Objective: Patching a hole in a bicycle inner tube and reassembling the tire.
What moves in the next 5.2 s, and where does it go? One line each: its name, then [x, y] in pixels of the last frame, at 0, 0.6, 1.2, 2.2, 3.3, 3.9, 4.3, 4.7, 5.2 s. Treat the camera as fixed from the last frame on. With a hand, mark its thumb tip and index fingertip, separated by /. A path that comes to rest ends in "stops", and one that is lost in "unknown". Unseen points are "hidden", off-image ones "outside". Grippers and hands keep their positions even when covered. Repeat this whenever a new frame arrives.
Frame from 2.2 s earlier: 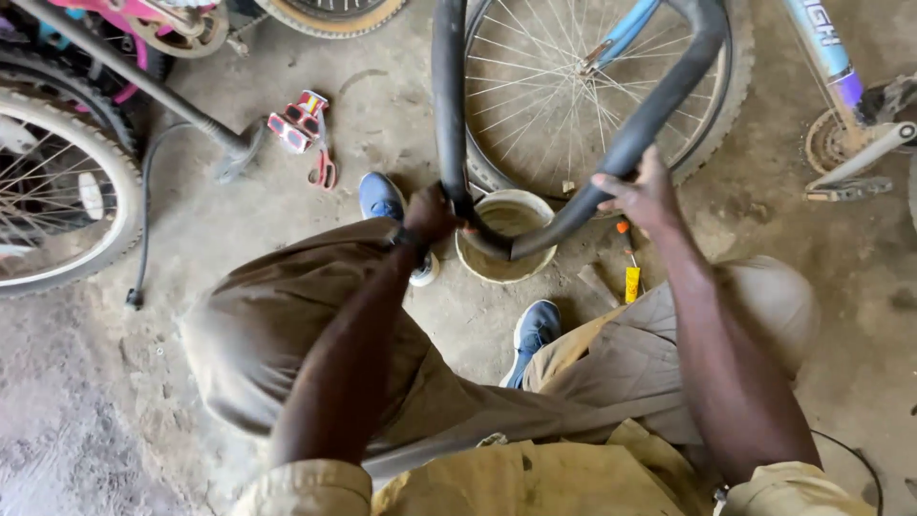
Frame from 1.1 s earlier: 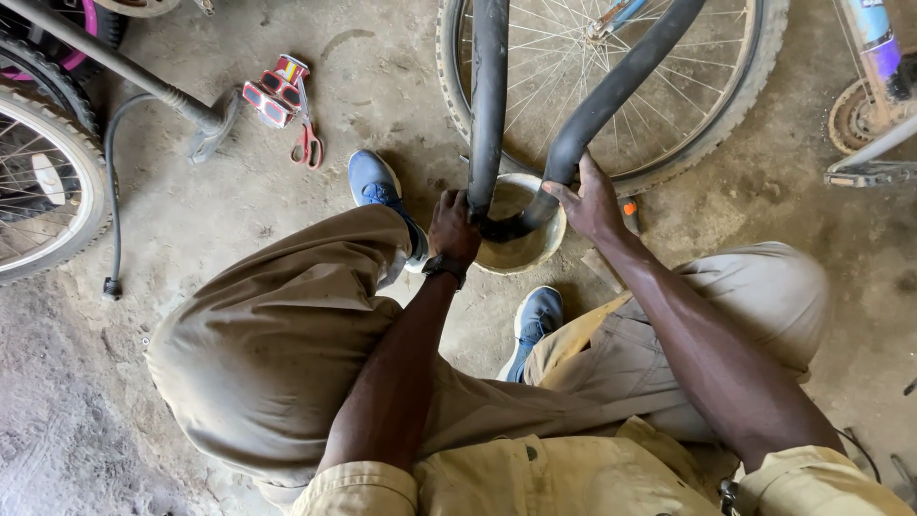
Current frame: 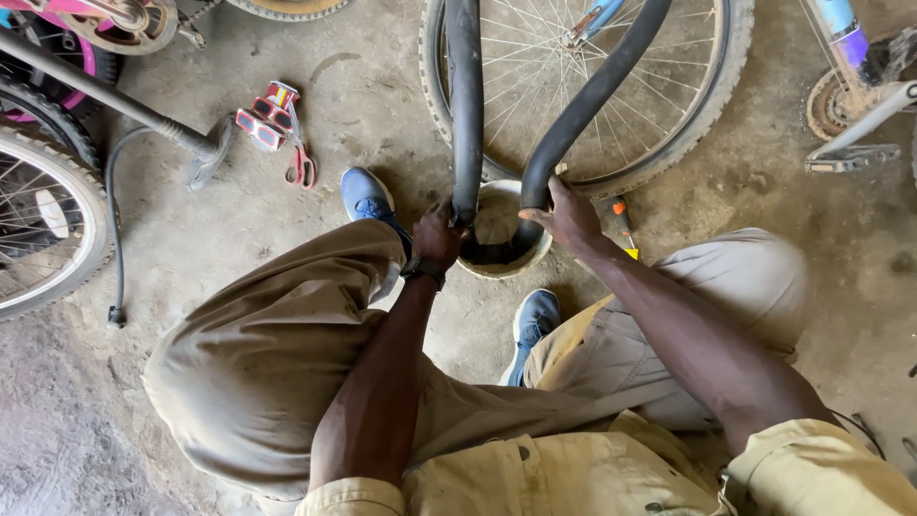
black bicycle inner tube: [552, 148] [549, 152] [548, 153] [598, 125] [658, 142] [558, 132] [550, 142] [546, 150] [546, 157]
left hand: [468, 230]/[453, 197] [467, 219]/[455, 186] [467, 217]/[447, 179] [464, 208]/[453, 173] [461, 193]/[446, 161] [471, 190]/[453, 156] [474, 196]/[460, 158] [476, 201]/[463, 161] [476, 204]/[465, 162]
right hand: [519, 211]/[544, 175] [522, 216]/[543, 181] [524, 212]/[544, 182] [646, 36]/[639, 60] [619, 156]/[639, 159] [521, 205]/[540, 176] [520, 205]/[531, 177] [514, 212]/[529, 183] [514, 215]/[527, 186]

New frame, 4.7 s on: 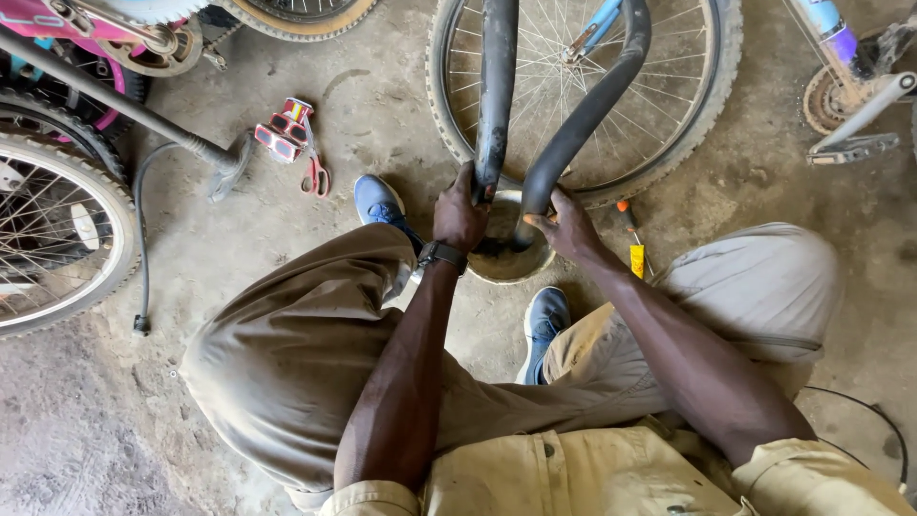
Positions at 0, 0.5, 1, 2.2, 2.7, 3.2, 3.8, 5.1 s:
black bicycle inner tube: [556, 153] [556, 160] [557, 162] [571, 151] [562, 152] [561, 157] [579, 183] [678, 239]
left hand: [487, 205]/[474, 166] [488, 208]/[476, 167] [489, 189]/[480, 155] [479, 216]/[464, 179] [482, 219]/[472, 183] [485, 219]/[475, 186] [481, 220]/[468, 179] [492, 198]/[482, 164]
right hand: [526, 215]/[539, 186] [525, 217]/[538, 189] [523, 230]/[533, 202] [543, 197]/[562, 175] [540, 197]/[560, 170] [536, 195]/[557, 166] [585, 135]/[597, 138] [764, 166]/[806, 165]

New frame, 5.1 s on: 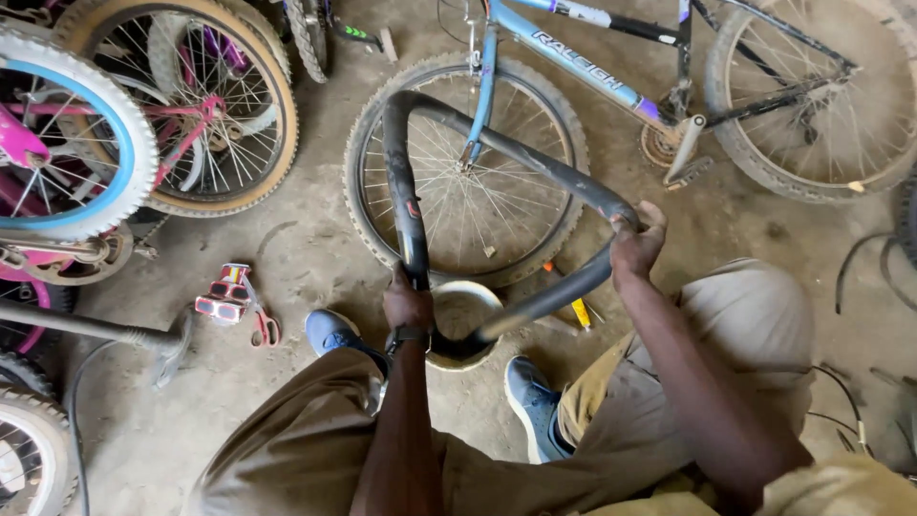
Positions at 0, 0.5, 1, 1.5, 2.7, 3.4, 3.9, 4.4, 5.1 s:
black bicycle inner tube: [580, 280] [507, 250] [477, 238] [474, 246] [481, 253] [496, 246] [480, 254] [467, 255] [467, 253]
left hand: [421, 291]/[405, 266] [412, 293]/[395, 266] [410, 291]/[396, 262] [412, 293]/[402, 261] [410, 301]/[383, 272] [413, 333]/[393, 305] [415, 313]/[392, 284] stops
right hand: [617, 208]/[644, 200] [483, 276]/[496, 264] [469, 297]/[474, 283] [468, 309]/[468, 299] [454, 334]/[457, 305] [470, 290]/[481, 285] [465, 311]/[459, 285] [450, 324]/[469, 319] [450, 319]/[465, 301]

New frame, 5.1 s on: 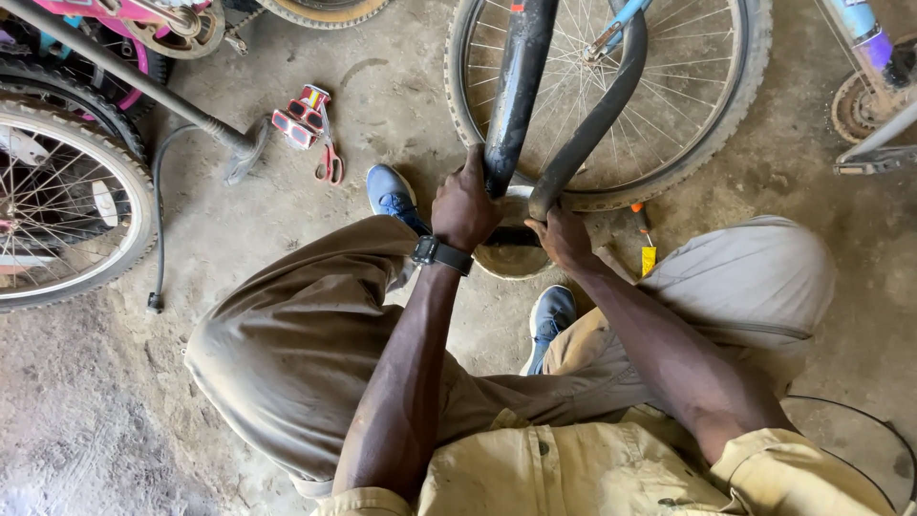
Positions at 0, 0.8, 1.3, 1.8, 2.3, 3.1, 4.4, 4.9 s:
black bicycle inner tube: [576, 149] [591, 132] [649, 126] [645, 152] [618, 156] [637, 183] [714, 148] [729, 226]
left hand: [498, 199]/[481, 154] [489, 185]/[469, 144] [502, 184]/[489, 144] [479, 244]/[466, 202] [461, 226]/[447, 200] [460, 221]/[451, 195] [455, 220]/[442, 196] [472, 206]/[466, 186]
right hand: [525, 217]/[547, 204] [528, 207]/[546, 204] [618, 143]/[626, 156] [649, 62]/[648, 75] [630, 39]/[640, 54] [679, 97]/[694, 100] [779, 38]/[793, 22] [737, 118]/[769, 111]

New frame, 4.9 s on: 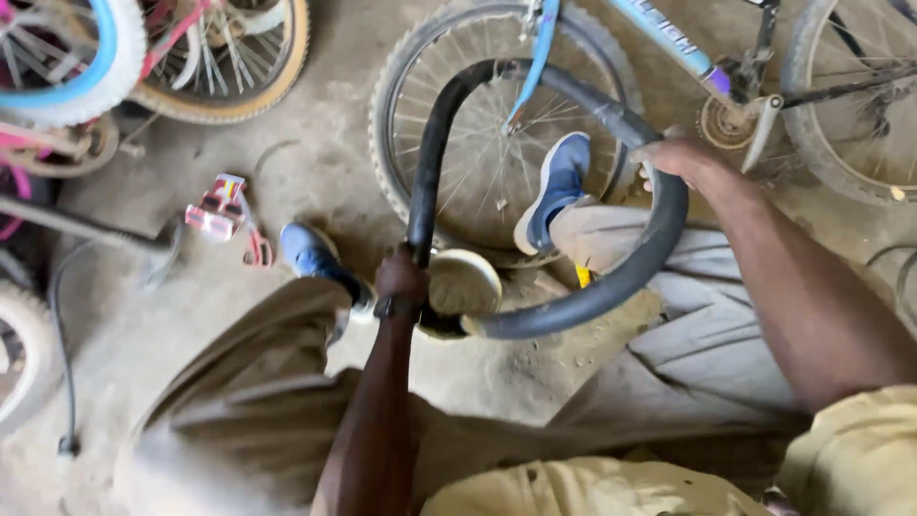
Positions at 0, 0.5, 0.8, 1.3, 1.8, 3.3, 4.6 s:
black bicycle inner tube: [652, 251] [558, 219] [527, 196] [504, 192] [507, 210] [522, 215] [522, 213]
left hand: [420, 273]/[410, 256] [420, 280]/[414, 260] [418, 257]/[410, 233] [424, 254]/[410, 227] [427, 256]/[409, 227] [423, 260]/[408, 233] [420, 266]/[408, 232]
right hand: [633, 160]/[656, 150] [560, 197]/[582, 187] [501, 221]/[518, 200] [483, 232]/[491, 211] [489, 267]/[495, 247] [478, 298]/[477, 276] [484, 284]/[482, 256]

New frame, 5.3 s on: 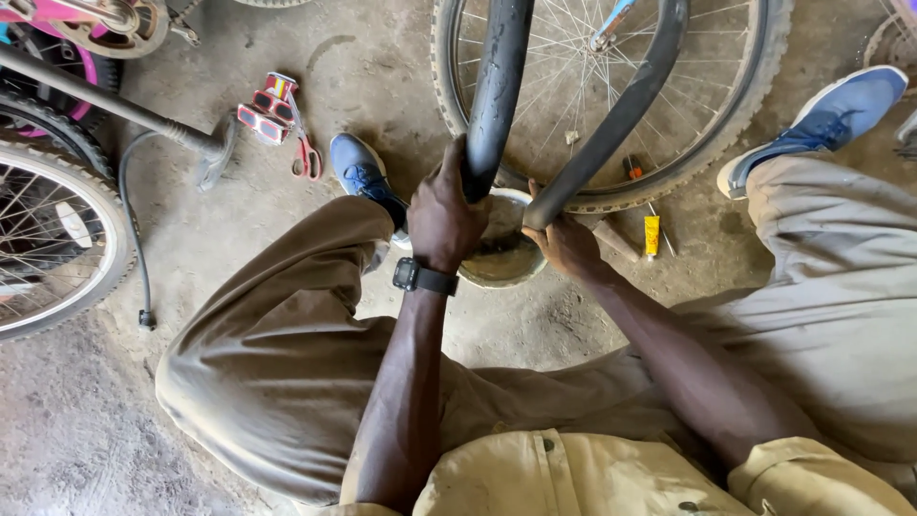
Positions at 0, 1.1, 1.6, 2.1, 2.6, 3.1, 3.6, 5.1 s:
black bicycle inner tube: [587, 158] [592, 143] [597, 149] [587, 135] [603, 112] [602, 119] [605, 120] [622, 65]
left hand: [482, 200]/[463, 144] [460, 217]/[456, 176] [466, 217]/[459, 175] [465, 210]/[462, 167] [462, 200]/[440, 160] [463, 229]/[447, 223] [479, 242]/[463, 239] [566, 154]/[572, 130]
right hand: [520, 229]/[530, 207] [518, 222]/[548, 205] [509, 229]/[537, 205] [548, 187]/[566, 171] [543, 168]/[566, 157] [549, 177]/[566, 162] [558, 159]/[574, 152] [654, 240]/[659, 240]

